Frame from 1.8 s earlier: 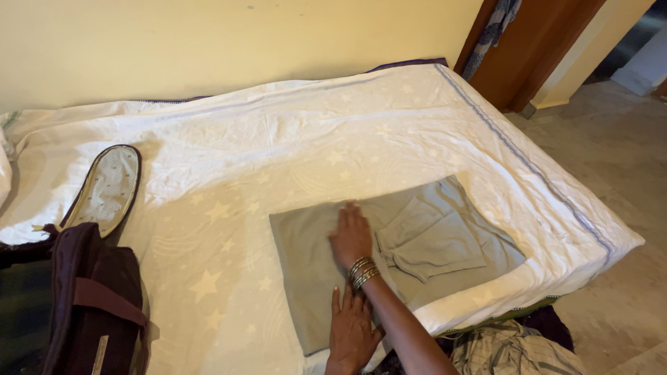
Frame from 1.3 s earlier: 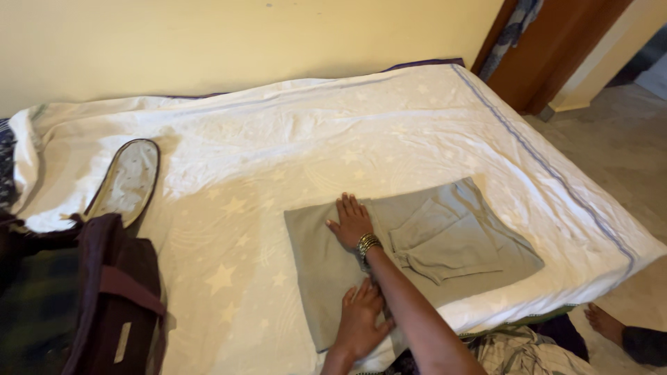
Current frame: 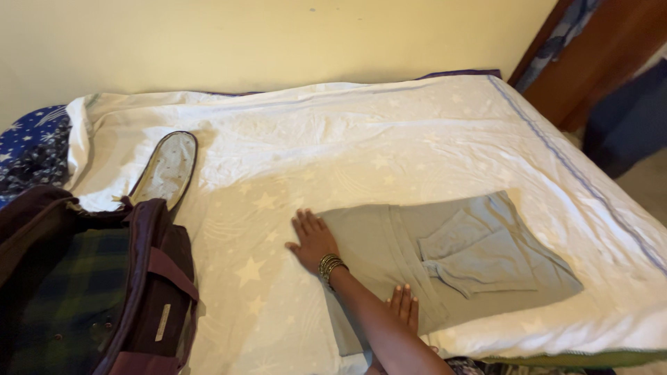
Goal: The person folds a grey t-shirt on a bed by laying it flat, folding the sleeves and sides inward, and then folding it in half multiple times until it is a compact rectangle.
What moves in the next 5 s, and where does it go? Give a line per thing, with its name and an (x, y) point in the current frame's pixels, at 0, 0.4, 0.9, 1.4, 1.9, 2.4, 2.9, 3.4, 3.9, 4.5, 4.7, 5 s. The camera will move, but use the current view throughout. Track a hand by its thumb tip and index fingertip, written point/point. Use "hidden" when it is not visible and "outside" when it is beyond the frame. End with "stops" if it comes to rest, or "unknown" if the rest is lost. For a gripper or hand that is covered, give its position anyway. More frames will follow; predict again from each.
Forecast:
grey t-shirt: (438, 262) (438, 262) (438, 262) (438, 262) (438, 262) (438, 262) (438, 262) (427, 264) (429, 263) (425, 257) (430, 257) (435, 259)
left hand: (435, 344)/(410, 298) (432, 341)/(408, 293) (424, 333)/(408, 295) (443, 345)/(418, 296) outside/(435, 348) (357, 298)/(346, 279) (357, 308)/(328, 284) (429, 330)/(406, 288) (387, 293)/(379, 281) (391, 288)/(391, 292) (425, 296)/(412, 271) (457, 326)/(436, 284)
right hand: (286, 246)/(292, 219) (277, 316)/(271, 287) (318, 273)/(324, 240) (299, 251)/(308, 222) (323, 280)/(319, 252) (380, 322)/(386, 287) (413, 302)/(428, 282) (411, 287)/(413, 290) (413, 263)/(411, 275) (374, 228)/(387, 201) (395, 223)/(390, 207) (398, 228)/(397, 211)

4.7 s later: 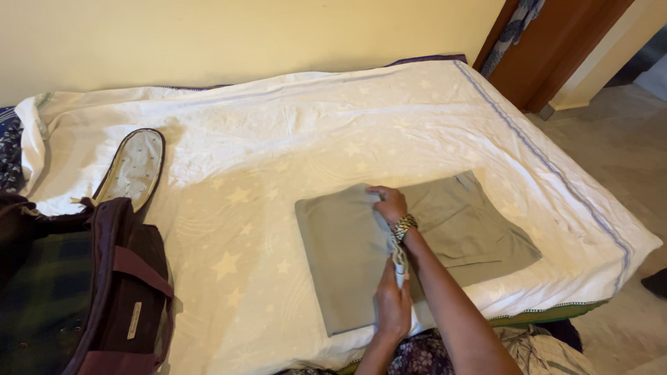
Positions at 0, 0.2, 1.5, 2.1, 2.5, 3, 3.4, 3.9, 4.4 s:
grey t-shirt: (410, 240) (415, 241) (393, 242) (396, 243) (400, 246) (398, 247) (375, 241) (368, 252) (366, 258)
left hand: (405, 277)/(392, 253) (436, 304)/(415, 265) (378, 275)/(383, 267) (416, 292)/(410, 265) (465, 221)/(453, 204) (480, 203)/(461, 188) (347, 236)/(352, 215) (315, 248)/(329, 241) (317, 215)/(315, 208)
right hand: (376, 208)/(371, 193) (379, 213)/(378, 196) (507, 240)/(552, 252) (522, 242)/(512, 237) (564, 229)/(512, 204) (525, 192)/(475, 176) (333, 216)/(341, 189) (375, 250)/(384, 225) (341, 247)/(351, 222)

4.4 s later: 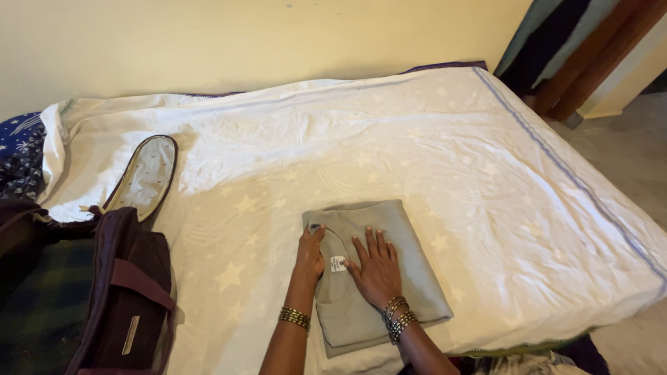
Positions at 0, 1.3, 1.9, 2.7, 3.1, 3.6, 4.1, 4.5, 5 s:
left hand: (324, 226)/(322, 218) (374, 310)/(361, 275) (342, 335)/(336, 308) (337, 319)/(320, 305) (334, 326)/(322, 310) (336, 331)/(326, 314) (437, 345)/(449, 311) (450, 339)/(455, 307) (447, 343)/(452, 311)
right hand: (346, 260)/(356, 235) (371, 270)/(375, 243) (393, 274)/(393, 248) (341, 223)/(344, 201) (296, 218)/(303, 197) (273, 247)/(271, 226) (412, 206)/(414, 196) (399, 200)/(399, 198) (392, 196)/(394, 192)

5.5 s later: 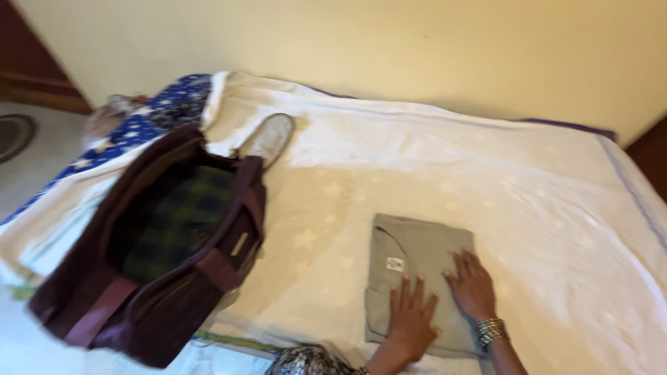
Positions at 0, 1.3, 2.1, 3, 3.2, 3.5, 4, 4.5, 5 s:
grey t-shirt: (422, 281) (422, 281) (422, 281) (422, 281) (422, 281) (422, 281) (430, 294) (430, 288) (441, 329)
left hand: (441, 331)/(435, 291) (408, 335)/(403, 300) outside outside outside outside outside outside (387, 337)/(398, 298)
right hand: (444, 272)/(457, 252) (424, 318)/(436, 290) (391, 372)/(401, 338) (363, 363)/(364, 340) (370, 357)/(366, 338) (366, 353)/(363, 339) (370, 345)/(366, 336) (408, 303)/(392, 295) outside/(466, 366)

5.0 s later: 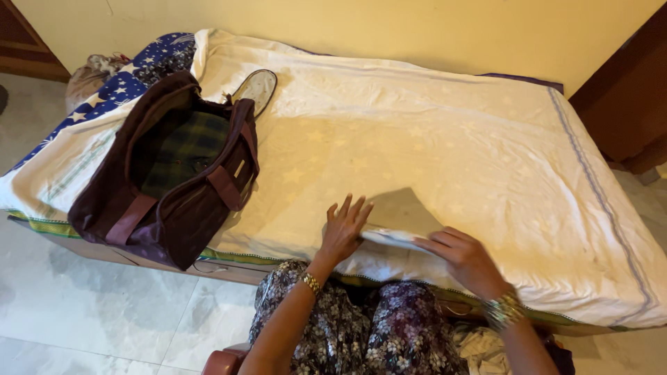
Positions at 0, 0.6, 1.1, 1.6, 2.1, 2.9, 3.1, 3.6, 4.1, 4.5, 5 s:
grey t-shirt: (401, 224) (446, 147) (381, 204) stops
left hand: (362, 238)/(370, 205) (370, 127)/(375, 127) (341, 262)/(354, 234) (336, 271)/(340, 241) (331, 262)/(332, 250) (379, 201)/(374, 184) (379, 206)/(375, 188) (384, 224)/(378, 201) (379, 236)/(365, 210) (322, 223)/(318, 219) (329, 229)/(322, 227)
right hand: (436, 247)/(416, 240) (527, 123)/(522, 116) (447, 252)/(434, 256) (383, 252)/(383, 225) (381, 258)/(382, 226) (377, 203)/(379, 185) (376, 205)/(378, 189) (379, 221)/(381, 203) (380, 227)/(383, 209) stops

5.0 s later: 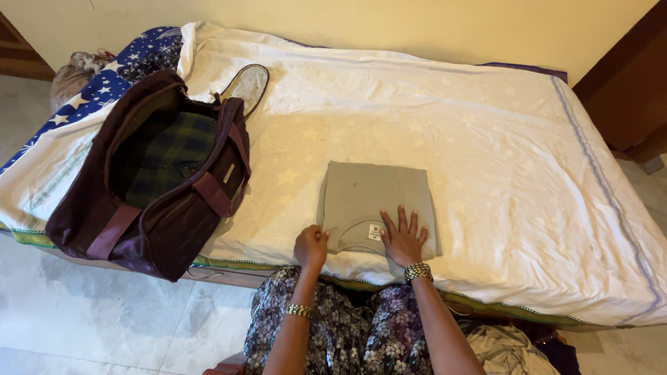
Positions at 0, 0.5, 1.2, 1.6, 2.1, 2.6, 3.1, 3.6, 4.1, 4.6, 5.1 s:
left hand: (329, 233)/(321, 231) (347, 218)/(341, 203) (381, 184)/(378, 171) (384, 183)/(369, 166) (360, 189)/(340, 168) (346, 207)/(327, 186) (339, 224)/(329, 201) (336, 234)/(327, 210) (335, 239)/(325, 216) (384, 207)/(376, 186) (373, 181)/(366, 162)
right hand: (381, 232)/(384, 212) (379, 232)/(382, 213) (381, 186)/(382, 172) (382, 184)/(395, 172) (396, 199)/(416, 185) (401, 218)/(419, 202) (413, 235)/(428, 218) (416, 247)/(431, 229) (417, 257)/(433, 239) (389, 213)/(396, 196) (394, 182)/(402, 169)

